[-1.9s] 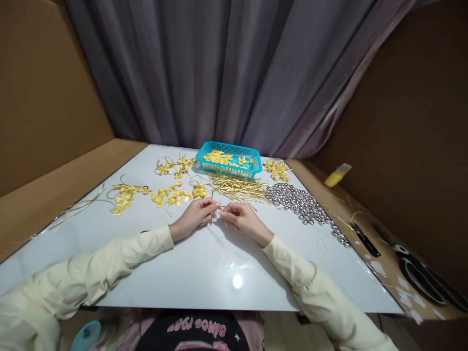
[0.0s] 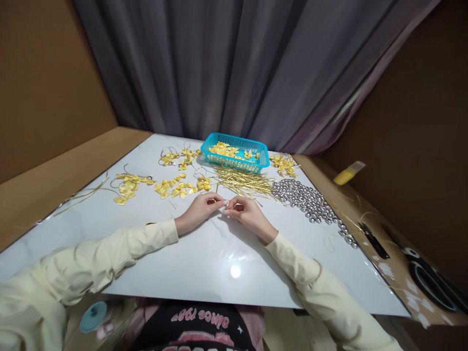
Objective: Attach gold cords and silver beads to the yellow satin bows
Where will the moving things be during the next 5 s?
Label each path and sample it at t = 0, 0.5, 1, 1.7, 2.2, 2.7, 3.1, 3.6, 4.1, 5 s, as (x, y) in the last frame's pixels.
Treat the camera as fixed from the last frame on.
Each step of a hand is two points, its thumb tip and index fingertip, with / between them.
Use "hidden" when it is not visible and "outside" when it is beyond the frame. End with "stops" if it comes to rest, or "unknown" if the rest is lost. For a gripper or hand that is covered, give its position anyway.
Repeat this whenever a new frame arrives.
left hand: (228, 202)/(225, 208) (227, 200)/(224, 207) (226, 200)/(224, 207) (227, 199)/(222, 208) (227, 196)/(220, 206) (226, 195)/(220, 206) (227, 198)/(221, 208) (226, 195)/(223, 205) (225, 211)/(230, 204) (223, 214)/(227, 214)
right hand: (221, 209)/(230, 211) (223, 207)/(225, 215) (224, 208)/(223, 207) (226, 206)/(221, 203) (226, 209)/(222, 210) (228, 206)/(223, 207) (229, 206)/(221, 207) (232, 204)/(226, 209) (234, 208)/(228, 211) (232, 209)/(226, 212)

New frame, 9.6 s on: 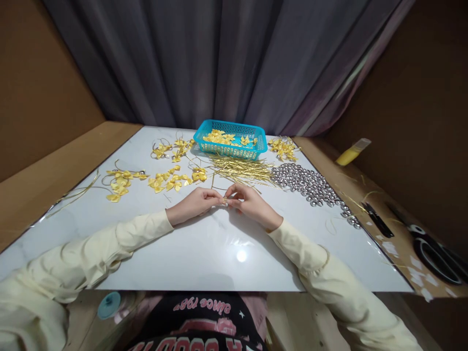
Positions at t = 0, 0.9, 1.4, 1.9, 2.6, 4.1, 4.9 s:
right hand: (227, 201)/(227, 198) (228, 201)/(224, 204) (228, 201)/(223, 204) (231, 199)/(226, 203) (232, 195)/(229, 201) (230, 205)/(233, 210) (231, 207)/(231, 213)

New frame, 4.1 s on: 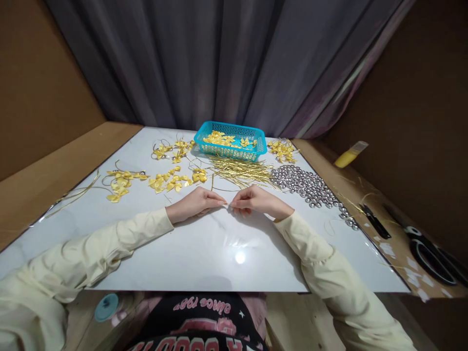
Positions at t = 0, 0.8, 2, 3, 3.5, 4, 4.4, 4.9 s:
left hand: (226, 203)/(228, 206) (230, 208)/(227, 216) (227, 207)/(226, 214) (228, 205)/(226, 212) (229, 206)/(226, 213) (227, 201)/(225, 207) (226, 199)/(224, 206) (238, 205)/(231, 210)
right hand: (231, 205)/(233, 211) (231, 208)/(231, 214) (234, 207)/(233, 216) (234, 210)/(229, 212) (234, 210)/(230, 213) (230, 208)/(234, 210) (232, 203)/(230, 207) (241, 204)/(236, 209)

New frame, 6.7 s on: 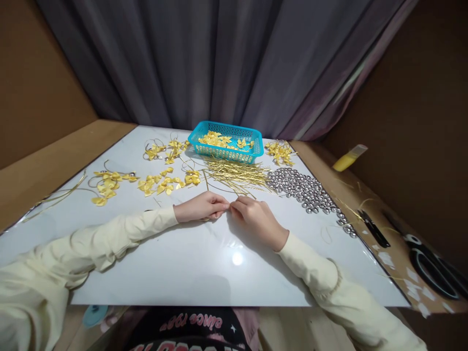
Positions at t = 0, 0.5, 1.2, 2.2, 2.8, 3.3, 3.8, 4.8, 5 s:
thin pale yellow thread: (230, 206) (233, 209) (230, 207) (229, 207) (230, 209) (228, 209) (229, 211) (241, 193) (244, 191)
left hand: (234, 206)/(219, 215) (234, 208)/(231, 214) (232, 208)/(221, 216) (232, 208)/(226, 215) (231, 213)/(224, 219) (231, 211)/(225, 220) (233, 210)/(225, 219) (222, 194)/(219, 202) (216, 191)/(216, 198)
right hand: (234, 208)/(233, 214) (241, 206)/(237, 212) (235, 209)/(233, 214) (235, 209)/(230, 212) (237, 211)/(237, 218) (238, 210)/(229, 204) (233, 212)/(233, 217) (267, 189)/(267, 197) (278, 187)/(276, 192)

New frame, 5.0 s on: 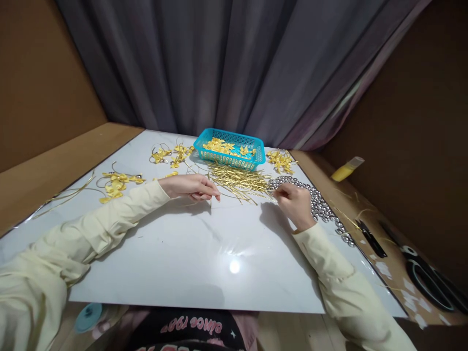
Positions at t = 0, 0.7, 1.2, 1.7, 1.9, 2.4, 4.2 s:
thin pale yellow thread: (246, 197) (250, 188) (249, 187) hidden hidden hidden hidden
yellow satin bow with gold cord: (196, 182) (196, 182) (196, 182) (196, 182) (196, 182) (196, 182) (198, 164)
left hand: (221, 195)/(220, 202) (203, 190)/(199, 196) (200, 179)/(196, 187) (231, 219)/(224, 223) (233, 222)/(225, 227) (234, 227)/(228, 229) (199, 164)/(200, 164)
right hand: (279, 194)/(277, 199) (303, 189)/(295, 190) (299, 195)/(295, 200) (254, 193)/(246, 199) (229, 205)/(229, 224) (227, 204)/(218, 204) unknown

